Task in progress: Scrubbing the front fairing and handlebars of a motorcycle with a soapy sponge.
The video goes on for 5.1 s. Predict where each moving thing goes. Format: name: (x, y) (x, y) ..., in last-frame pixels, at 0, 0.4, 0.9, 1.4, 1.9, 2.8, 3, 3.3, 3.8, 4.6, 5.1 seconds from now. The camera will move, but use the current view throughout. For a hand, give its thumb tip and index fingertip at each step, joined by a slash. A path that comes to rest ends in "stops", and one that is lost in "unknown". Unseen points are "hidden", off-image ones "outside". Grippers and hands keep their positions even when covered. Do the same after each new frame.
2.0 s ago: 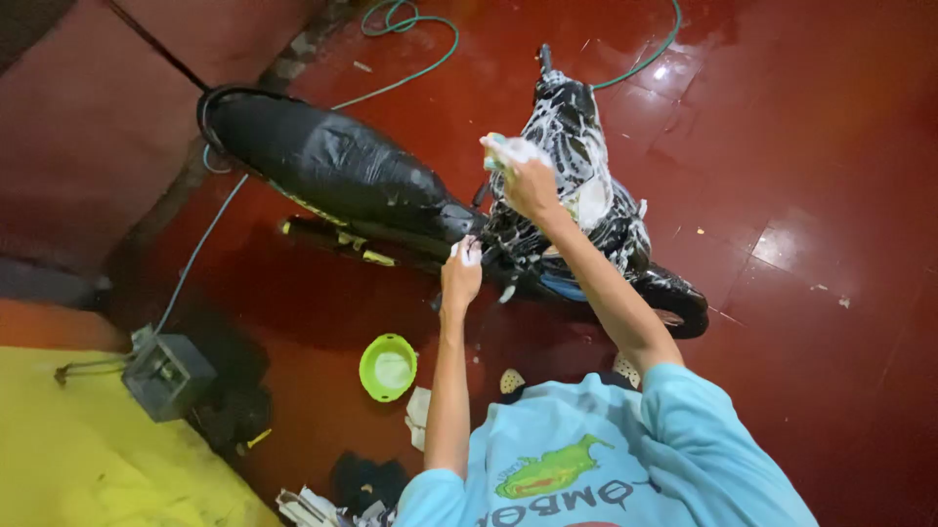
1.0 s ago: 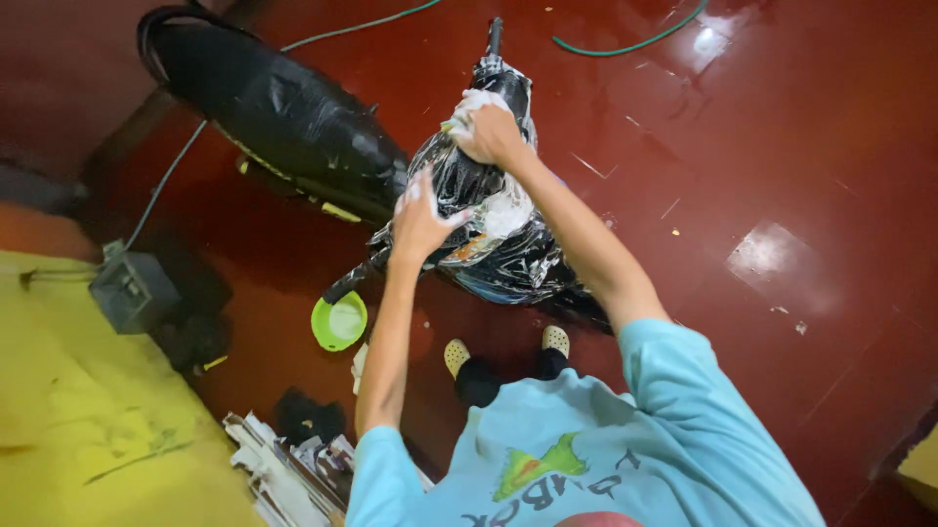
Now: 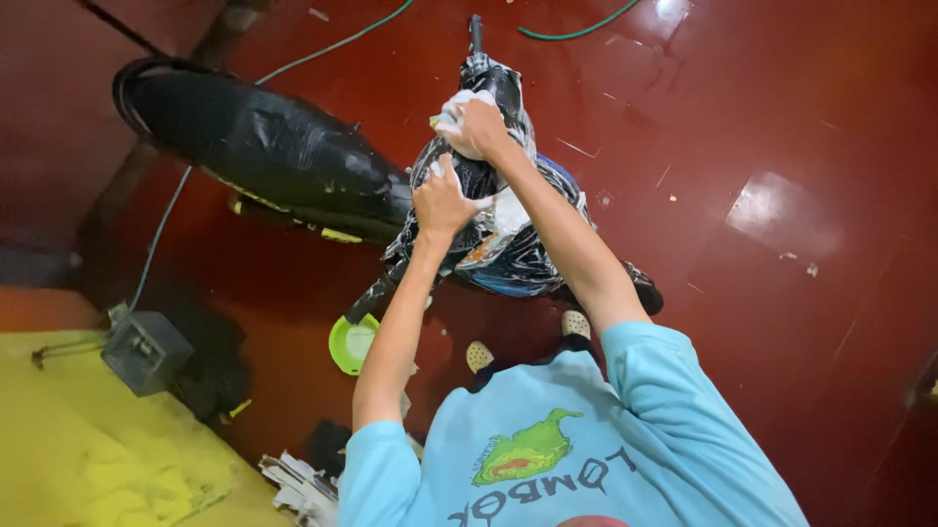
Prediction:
soapy sponge: (456, 119) (466, 121) (458, 130) (450, 106) (445, 94) (451, 142) (447, 112) (460, 127) (462, 139) (468, 125) (472, 135)
left hand: (500, 196)/(444, 165) (496, 194)/(450, 151) (489, 197)/(444, 158) (499, 197)/(450, 158) (510, 205)/(459, 168) (497, 191)/(448, 171) (503, 192)/(450, 167) (495, 193)/(447, 170) (495, 194)/(447, 165) (501, 200)/(448, 175) (502, 206)/(454, 185)
right hand: (439, 128)/(451, 123) (449, 139)/(465, 130) (440, 151)/(452, 134) (436, 110)/(453, 109) (437, 104)/(443, 97) (439, 164)/(454, 149) (442, 122)/(454, 113) (449, 148)/(467, 141) (448, 162)/(455, 147) (461, 153)/(465, 136) (459, 160)/(465, 135)

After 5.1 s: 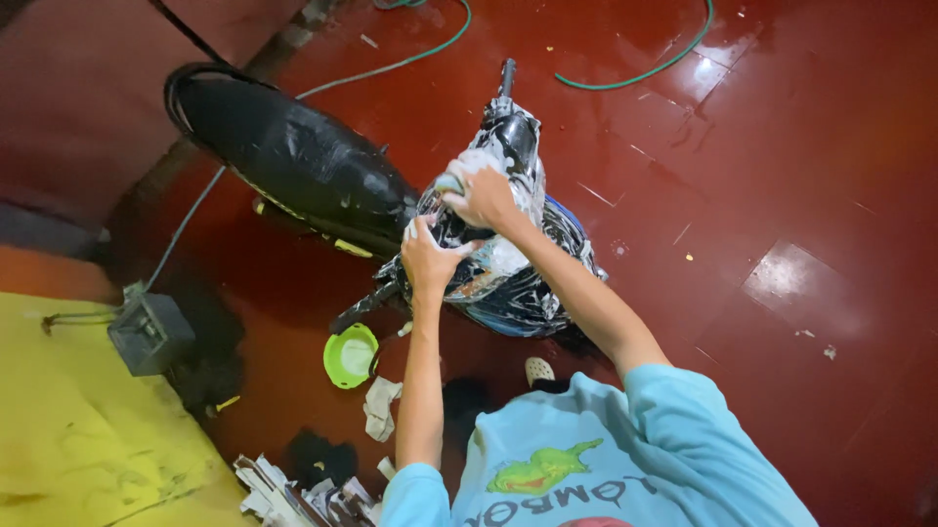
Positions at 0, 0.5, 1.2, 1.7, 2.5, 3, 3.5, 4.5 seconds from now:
soapy sponge: (459, 179) (468, 151) (445, 186) (457, 176) (452, 176) (455, 162) (460, 152) (472, 158)
left hand: (478, 249)/(435, 222) (473, 250)/(439, 211) (456, 253)/(433, 218) (458, 249)/(434, 209) (454, 248)/(428, 212) (452, 252)/(428, 212) (452, 256)/(429, 218) (458, 248)/(433, 214)
right hand: (443, 199)/(452, 177) (453, 161)/(461, 153) (437, 212)/(447, 190) (449, 194)/(454, 178) (438, 192)/(444, 176) (442, 176)/(449, 164) (445, 161)/(454, 151) (455, 173)/(463, 160)

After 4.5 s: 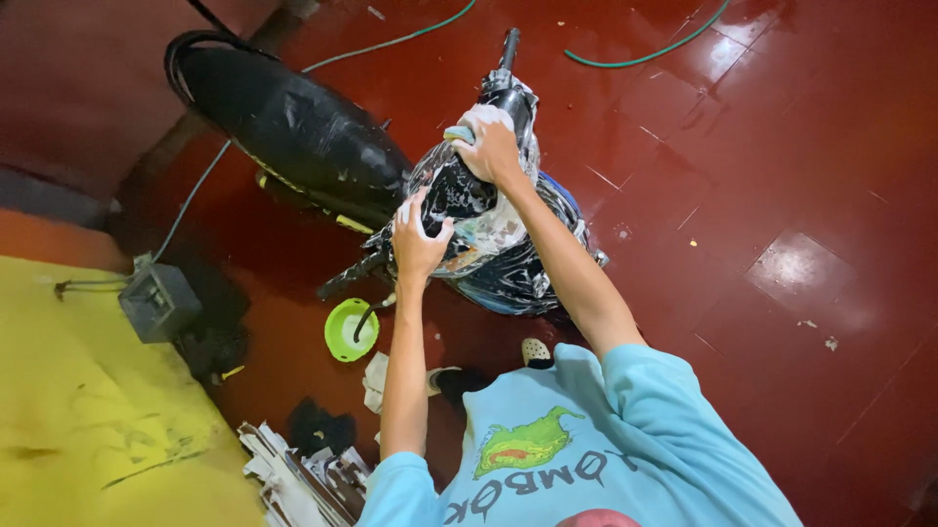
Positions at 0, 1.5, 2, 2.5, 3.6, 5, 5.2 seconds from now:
soapy sponge: (469, 132) (473, 132) (474, 134) (475, 135) (444, 172) (422, 182) (450, 196)
left hand: (452, 223)/(427, 187) (464, 223)/(430, 190) (456, 216)/(430, 192) (458, 225)/(431, 193) (457, 219)/(432, 191) (469, 230)/(438, 206) (460, 229)/(434, 203)
right hand: (452, 146)/(460, 134) (458, 146)/(462, 131) (461, 147)/(465, 135) (459, 147)/(465, 135) (429, 189)/(435, 166) (413, 186)/(429, 181) (437, 212)/(428, 184)

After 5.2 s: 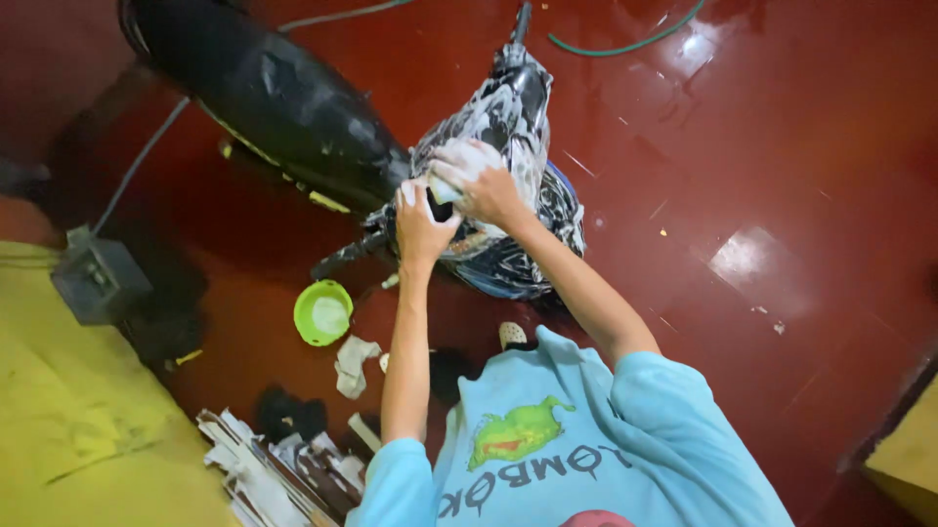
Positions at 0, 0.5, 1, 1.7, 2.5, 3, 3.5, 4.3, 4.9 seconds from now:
soapy sponge: (453, 177) (483, 125) (494, 115) (493, 113) (494, 115) (494, 116) (494, 117) (490, 115) (487, 111)
left hand: (458, 213)/(432, 185) (463, 207)/(433, 177) (465, 201)/(435, 175) (465, 199)/(433, 173) (465, 190)/(432, 165) (455, 190)/(434, 166) (459, 189)/(434, 164) (480, 197)/(430, 175) (471, 189)/(430, 176)
right hand: (439, 193)/(429, 164) (468, 123)/(464, 119) (482, 112)/(479, 106) (494, 122)/(493, 105) (486, 112)/(494, 90) unknown

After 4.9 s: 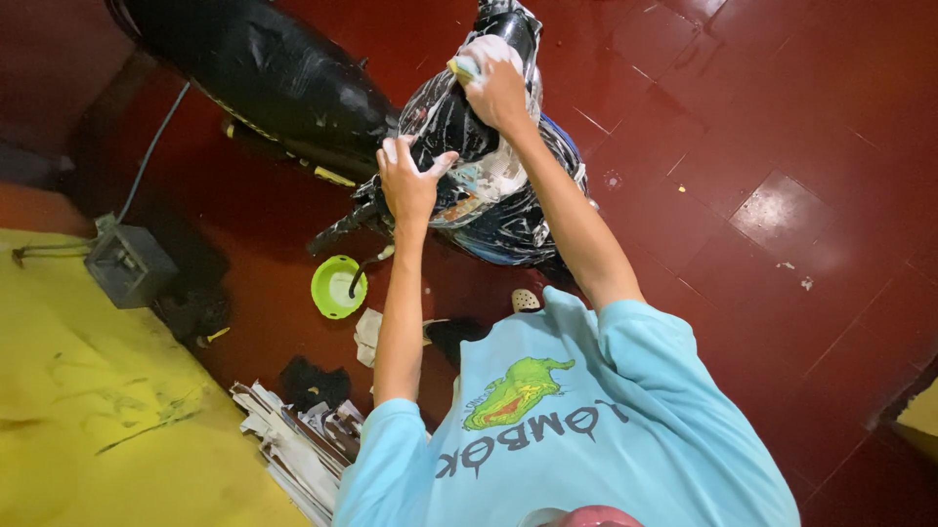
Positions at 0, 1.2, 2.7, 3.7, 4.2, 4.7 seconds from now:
soapy sponge: (472, 64) (427, 113) (432, 84) (435, 84) (428, 146) (449, 96)
left hand: (458, 153)/(414, 142) (406, 150)/(412, 155) (452, 183)/(420, 132) (446, 203)/(409, 153) (446, 197)/(397, 161) (450, 209)/(390, 164)
right hand: (458, 69)/(457, 57) (417, 120)/(428, 97) (425, 100)/(432, 85) (427, 94)/(438, 86) (411, 165)/(412, 141) (435, 114)/(438, 97)

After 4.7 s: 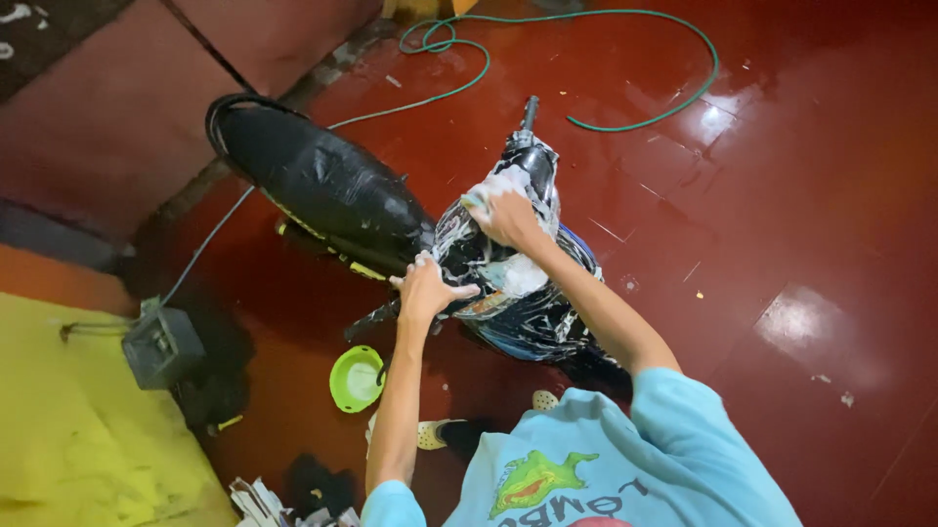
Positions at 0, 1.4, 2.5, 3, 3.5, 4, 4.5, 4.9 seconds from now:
soapy sponge: (482, 198) (444, 177) (468, 198) (425, 246) (411, 266) (457, 256) (496, 188) (480, 249)
left hand: (480, 290)/(429, 251) (461, 257)/(440, 252) (405, 284)/(417, 285) (399, 281)/(405, 289) (388, 287)/(397, 288) (389, 300)/(398, 288) (458, 268)/(430, 250) (467, 279)/(444, 231)
right hand: (470, 212)/(473, 198) (455, 199)/(452, 187) (460, 204)/(481, 201) (409, 271)/(418, 263) (392, 288)/(406, 279) (440, 277)/(441, 253) (482, 193)/(482, 178) (465, 265)/(463, 234)

